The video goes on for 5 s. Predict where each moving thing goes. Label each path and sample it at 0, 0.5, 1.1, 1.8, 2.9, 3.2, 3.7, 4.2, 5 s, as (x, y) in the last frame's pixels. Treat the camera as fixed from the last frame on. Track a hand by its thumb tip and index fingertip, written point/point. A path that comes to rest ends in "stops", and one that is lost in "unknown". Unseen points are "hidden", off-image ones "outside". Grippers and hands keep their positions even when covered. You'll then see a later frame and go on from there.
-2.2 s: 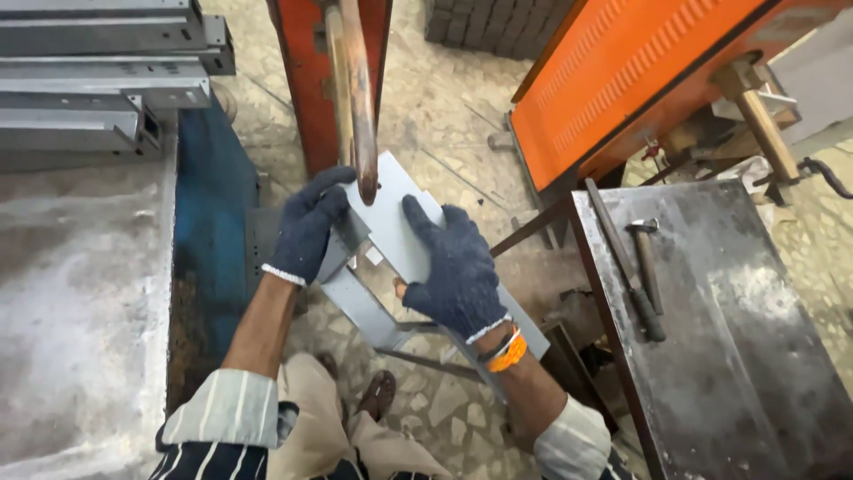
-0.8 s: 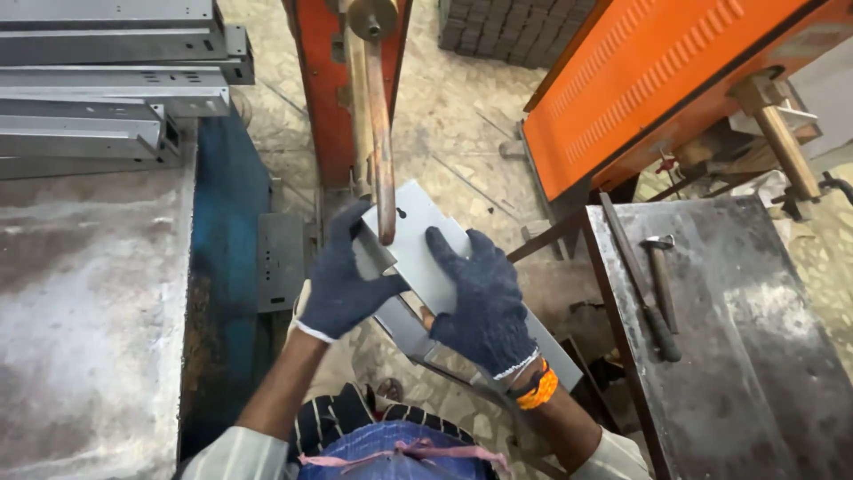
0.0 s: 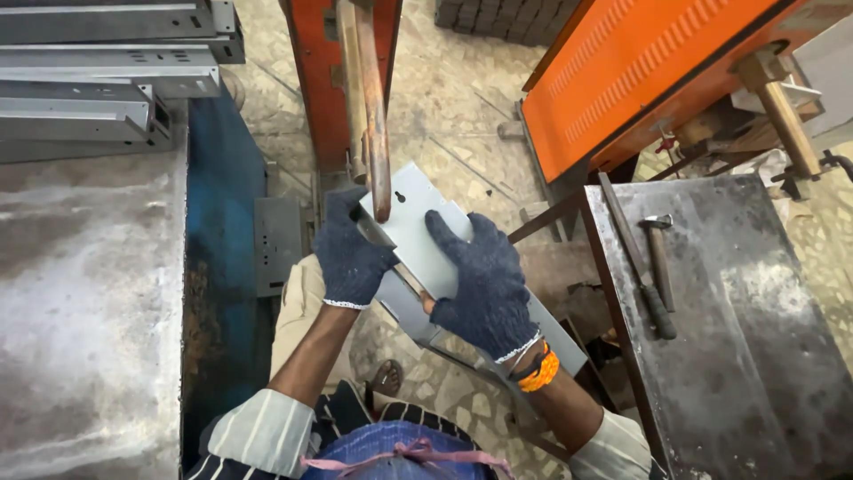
grey sheet-metal frame: (443, 273) (441, 267) (437, 263) (437, 252) (465, 242) (462, 253) (440, 283) (439, 302) (504, 371)
left hand: (404, 234)/(366, 196) (396, 238)/(361, 195) (399, 221)/(353, 185) (400, 224)/(355, 179) (421, 248)/(368, 214) (413, 245)/(366, 203) (412, 255)/(374, 205) (413, 277)/(388, 215) (374, 284)/(375, 287)
right hand: (424, 301)/(433, 216) (423, 296)/(433, 216) (415, 288)/(425, 206) (420, 280)/(428, 202) (461, 271)/(435, 206) (452, 282)/(439, 209) (418, 314)/(461, 225) (419, 314)/(489, 221) (460, 367)/(514, 271)

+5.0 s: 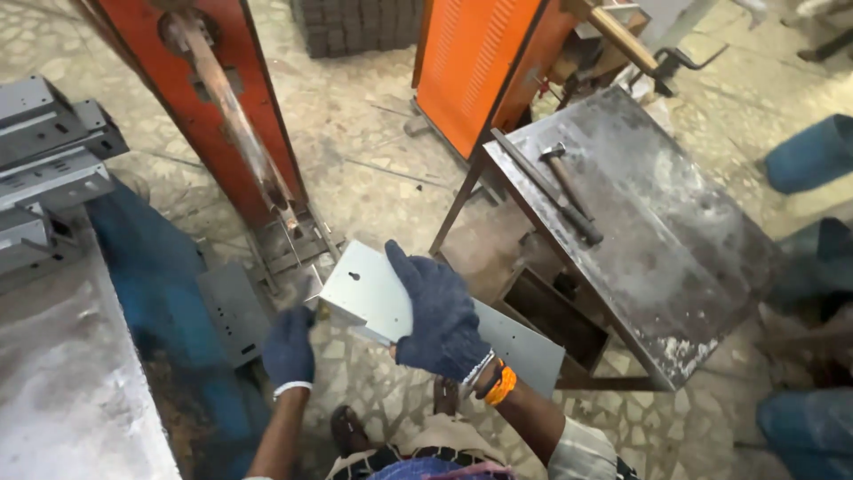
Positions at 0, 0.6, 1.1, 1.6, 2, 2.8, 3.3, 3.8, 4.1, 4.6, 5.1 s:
grey sheet-metal frame: (426, 327) (368, 318) (298, 316) (340, 309) (395, 299) (343, 398) (295, 387) (260, 337) (256, 315) (269, 341) (275, 358)
small flat metal strip: hidden hidden hidden (421, 222) (384, 240) (296, 284) (240, 271) (207, 220) (195, 194) hidden hidden
left hand: (305, 311)/(309, 314) (314, 297)/(318, 294) (393, 264)/(389, 270) (416, 241)/(407, 253) (391, 257)/(403, 241) (287, 306)/(297, 317) (226, 293)/(244, 309) (201, 254)/(211, 263) (198, 226)/(208, 239) (249, 269)/(256, 271) (280, 293)/(273, 297)
right hand: (393, 341)/(398, 240) (489, 281)/(500, 208) (390, 312)/(397, 294) (398, 296)/(397, 282) (420, 284)/(441, 286) (395, 325)/(379, 311) (342, 311)/(337, 263) (298, 296)/(296, 212) (288, 258)/(282, 190) (313, 245)/(319, 230) (279, 291)/(284, 271)

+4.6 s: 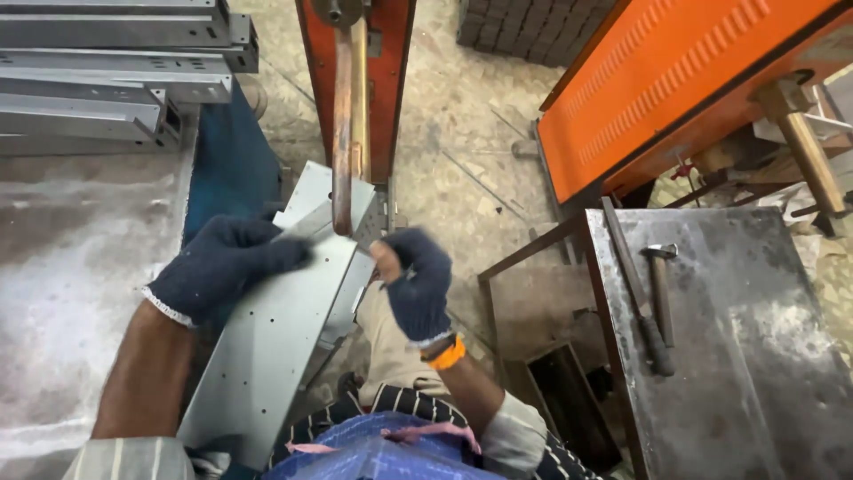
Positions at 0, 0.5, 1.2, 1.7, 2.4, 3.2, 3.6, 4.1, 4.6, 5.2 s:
grey sheet-metal frame: (277, 327) (275, 346) (284, 313) (288, 311) (286, 314) (279, 318) (280, 316) (268, 327) (272, 322) (282, 319)
thin metal pin: hidden (314, 276) (390, 204) hidden hidden hidden hidden hidden hidden hidden
left hand: (294, 247)/(302, 248) (311, 283)/(305, 281) (314, 223)/(299, 183) (315, 224)/(300, 184) (312, 221)/(300, 187) (305, 213)/(302, 184) (305, 211)/(300, 183) (300, 224)/(296, 199) (300, 225)/(296, 200) (303, 231)/(299, 212)
right hand: (366, 253)/(380, 238) (307, 288)/(323, 268) (399, 213)/(399, 201) (379, 189)/(376, 183) (372, 183)/(363, 176) (335, 247)/(364, 187) (329, 239)/(369, 185) (337, 250)/(364, 198) (336, 254)/(360, 196) (362, 220)/(356, 203)

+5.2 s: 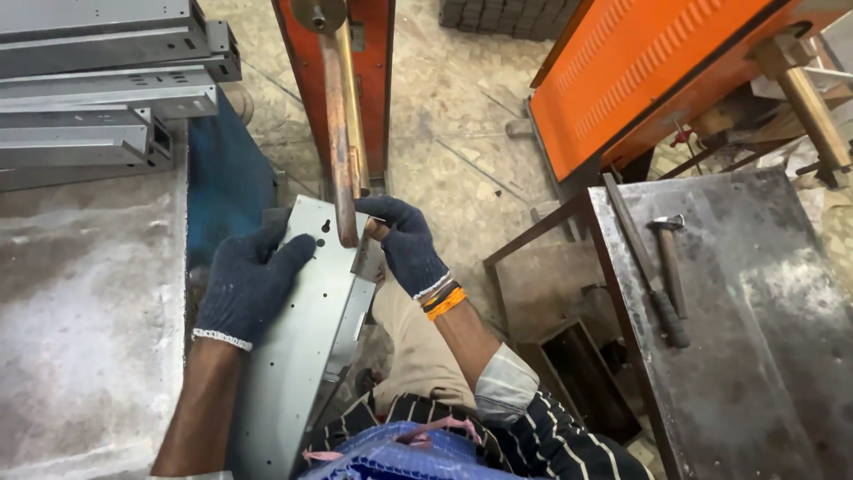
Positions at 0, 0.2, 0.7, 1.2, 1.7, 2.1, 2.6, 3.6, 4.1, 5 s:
grey sheet-metal frame: (296, 333) (297, 337) (297, 332) (293, 338) (291, 340) (293, 332) (294, 327) (296, 306) (242, 318) (280, 340)
left hand: (307, 244)/(300, 224) (310, 243)/(301, 222) (310, 245)/(299, 224) (311, 248)/(299, 223) (311, 248)/(301, 225) (307, 246)/(299, 222) (310, 237)/(307, 217) (316, 222)/(304, 203) (305, 214)/(295, 211) (303, 230)/(292, 228)
right hand: (364, 224)/(356, 207) (367, 224)/(357, 206) (368, 227)/(361, 208) (339, 266)/(369, 210) (344, 270)/(366, 210) (341, 266)/(366, 209) (351, 265)/(360, 220) (356, 259)/(378, 202) (356, 283)/(368, 230) (388, 269)/(378, 230)

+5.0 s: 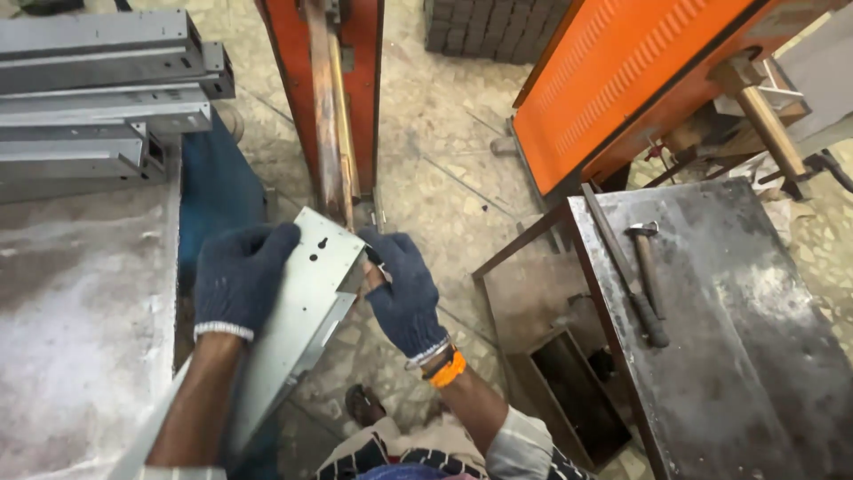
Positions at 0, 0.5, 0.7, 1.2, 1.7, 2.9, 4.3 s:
grey sheet-metal frame: (273, 333) (291, 356) (296, 375) (333, 420) (468, 334) (729, 337) (800, 273)
long metal file: (622, 264) (622, 264) (622, 264) (622, 264) (622, 264) (622, 264) (595, 235)
small flat metal strip: hidden hidden hidden (458, 327) (518, 241) hidden (530, 246)
thin metal pin: hidden hidden (422, 266) (485, 331) hidden (597, 231) hidden
left hand: (295, 229)/(284, 229) (305, 268)/(297, 265) (323, 280)/(316, 274) (463, 345)/(448, 340) (528, 263)/(509, 261) (614, 234)/(609, 233) (547, 255)/(540, 250)
right hand: (376, 265)/(365, 228) (404, 283)/(395, 265) (444, 281)/(441, 269) (510, 348)/(496, 328) (536, 396)/(545, 396) (810, 240)/(843, 265) (597, 263)/(602, 253)

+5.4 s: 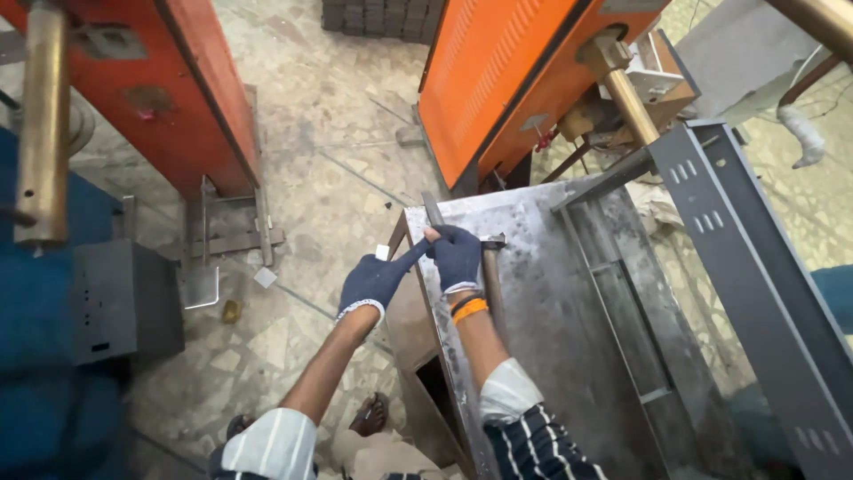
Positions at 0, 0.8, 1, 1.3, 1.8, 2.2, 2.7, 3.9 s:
hammer with wooden handle: (490, 271) (489, 233) (467, 201) (479, 196) (464, 164) (477, 153) (499, 178) (499, 181)
long metal file: (446, 253) (449, 281) stops
left hand: (418, 254)/(393, 268) (440, 223)/(413, 234) (431, 219)/(427, 213) (434, 207)/(448, 194) (455, 213)/(457, 214) (461, 210)/(462, 207) (463, 199)/(464, 186) (456, 208)/(460, 198)
right hand: (426, 232)/(425, 236) (473, 217)/(473, 228) (442, 198)/(445, 206) (454, 196)/(460, 199) (451, 190)/(460, 176) (470, 175)/(472, 160) (489, 197)/(496, 186) (476, 189)/(485, 186)

